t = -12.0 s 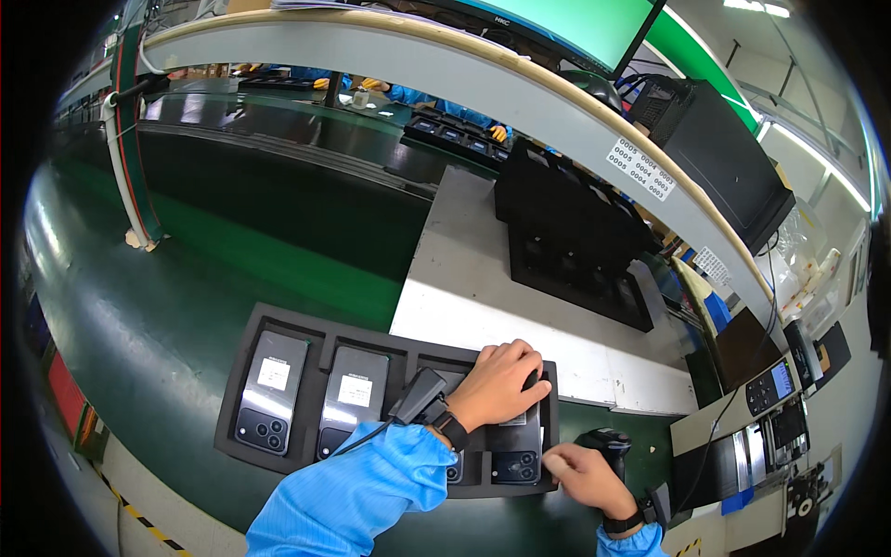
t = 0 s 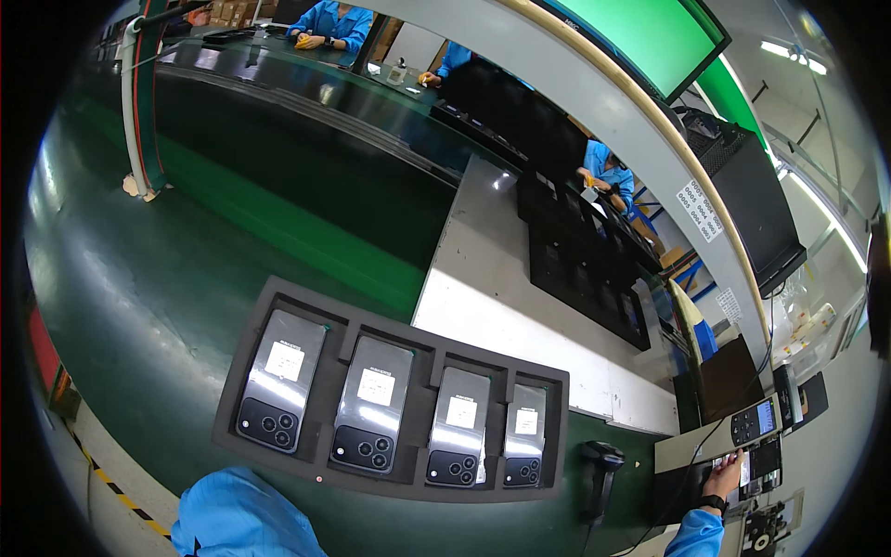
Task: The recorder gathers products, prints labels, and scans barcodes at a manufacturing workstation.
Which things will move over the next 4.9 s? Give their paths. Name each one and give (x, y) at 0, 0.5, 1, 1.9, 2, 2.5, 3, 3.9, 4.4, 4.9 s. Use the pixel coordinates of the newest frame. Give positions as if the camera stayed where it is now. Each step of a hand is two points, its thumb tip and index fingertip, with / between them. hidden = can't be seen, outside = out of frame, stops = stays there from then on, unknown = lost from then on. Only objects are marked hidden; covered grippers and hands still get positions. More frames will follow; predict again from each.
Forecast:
black foam tray: (414, 407) (414, 407) (414, 407) (414, 407) (414, 407) (414, 407) (520, 419) (529, 417) (536, 421) (536, 421)
dark smartphone with sticker: (372, 404) (372, 404) (372, 404) (355, 410) (361, 409) (520, 425) stops
black handheld barcode scanner: (601, 473) (601, 473) (601, 473) (601, 473) (601, 473) (601, 473) (611, 463) (607, 462) (650, 460) (640, 463)
white printed label: (742, 466) (728, 484) (463, 409) (375, 434) (380, 434) (386, 442) (386, 442) hidden hidden hidden
right hand: (743, 450)/(736, 450) (719, 471)/(712, 481) (452, 443)/(439, 432) (377, 471)/(373, 480) (382, 473)/(380, 480) (603, 488)/(629, 473) (602, 473)/(589, 455) (580, 475)/(577, 473) (630, 468)/(638, 463) (625, 470)/(627, 469)

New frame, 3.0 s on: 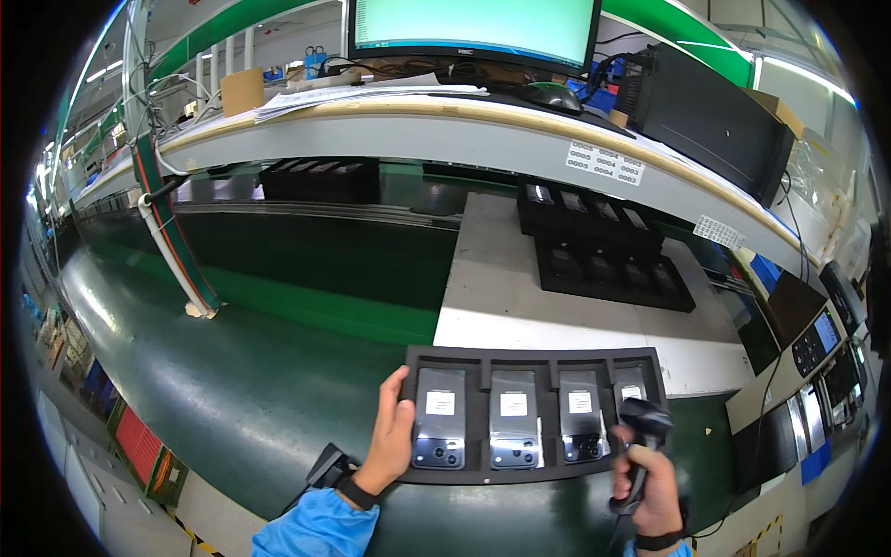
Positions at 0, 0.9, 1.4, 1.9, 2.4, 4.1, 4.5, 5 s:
black handheld barcode scanner: (642, 439) (633, 437) (716, 422) (704, 431) stops
white printed label: hidden hidden hidden hidden hidden (819, 394) (821, 398) (766, 435)
left hand: (410, 402)/(407, 370) (458, 402)/(444, 355) (494, 395)/(478, 341) (487, 392)/(481, 339) (464, 384)/(465, 345) (480, 380)/(469, 348) (475, 382)/(463, 345) (470, 382)/(464, 345)
right hand: (635, 450)/(623, 435) (616, 458)/(617, 456) (702, 438)/(712, 430) (697, 441)/(701, 440) (698, 439)/(701, 439) (807, 388)/(804, 383) (813, 381)/(806, 384) (749, 438)/(744, 445)

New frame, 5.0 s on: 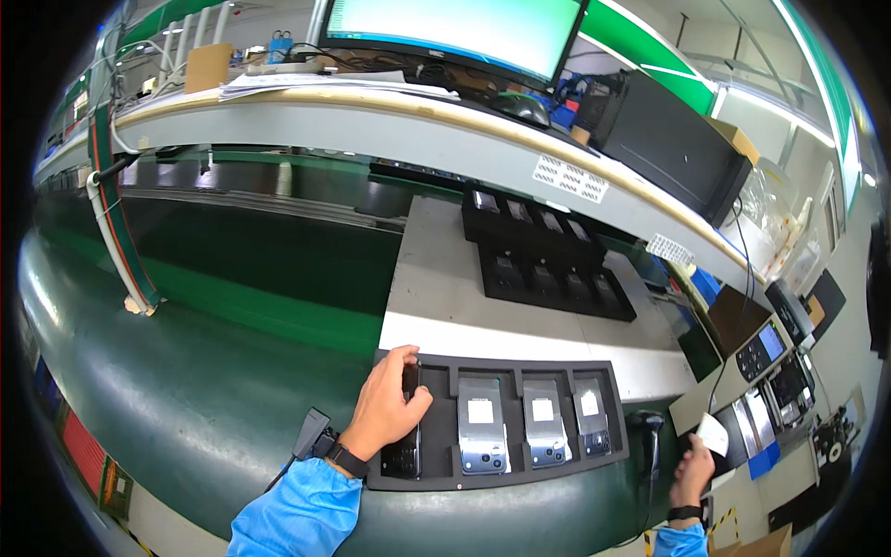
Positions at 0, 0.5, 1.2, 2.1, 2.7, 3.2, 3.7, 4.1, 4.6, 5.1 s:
black foam tray: (510, 422) (510, 422) (503, 425) (575, 280) (553, 282) stops
white printed label: (713, 434) (430, 448) (432, 450) hidden hidden hidden hidden hidden hidden hidden
left hand: (420, 390)/(412, 351) (427, 391)/(415, 355) (378, 365)/(370, 360) (489, 490)/(482, 485) (494, 486)/(487, 484) (460, 423)/(455, 414) (575, 378)/(582, 356) (554, 335)/(560, 339) (562, 372)/(562, 362) (561, 341)/(556, 338)
right hand: (697, 438)/(692, 444) (430, 470)/(437, 475) (535, 477)/(526, 475) (595, 292)/(592, 292) (570, 285)/(558, 312) (437, 410)/(435, 415) (608, 382)/(576, 322) (543, 347)/(530, 298) (537, 375)/(522, 311) (548, 350)/(504, 307)

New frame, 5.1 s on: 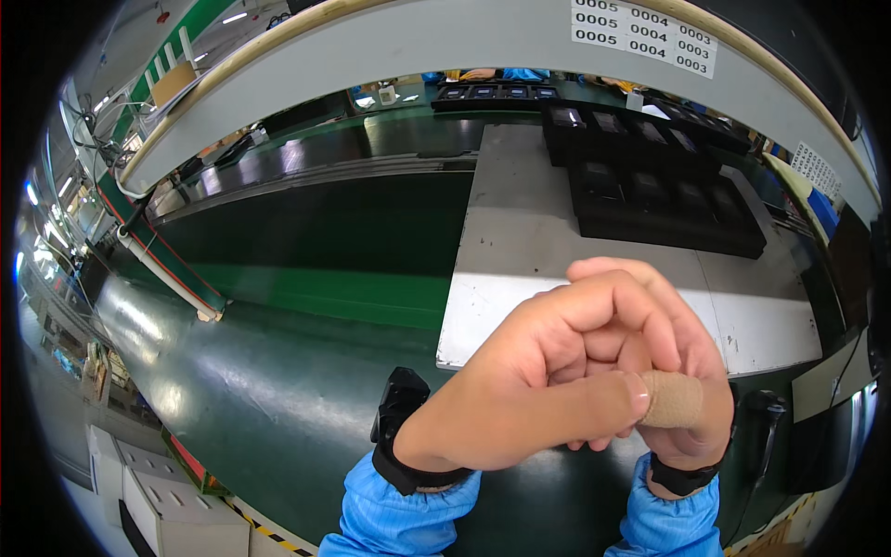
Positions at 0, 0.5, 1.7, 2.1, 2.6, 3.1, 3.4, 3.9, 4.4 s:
left hand: (656, 392)/(655, 358) (644, 334)/(647, 290) (699, 461)/(721, 351) (710, 467)/(731, 377) (738, 508)/(734, 378) (731, 458)/(721, 401) (736, 466)/(726, 399) (718, 477)/(733, 402) (728, 469)/(757, 300)
right hand: (631, 401)/(576, 282) (639, 326)/(589, 252) (674, 480)/(607, 409) (673, 446)/(580, 417) (726, 406)/(577, 431) (753, 421)/(635, 380) (725, 407)/(606, 343) (686, 383)/(570, 289) (644, 360)/(518, 252)

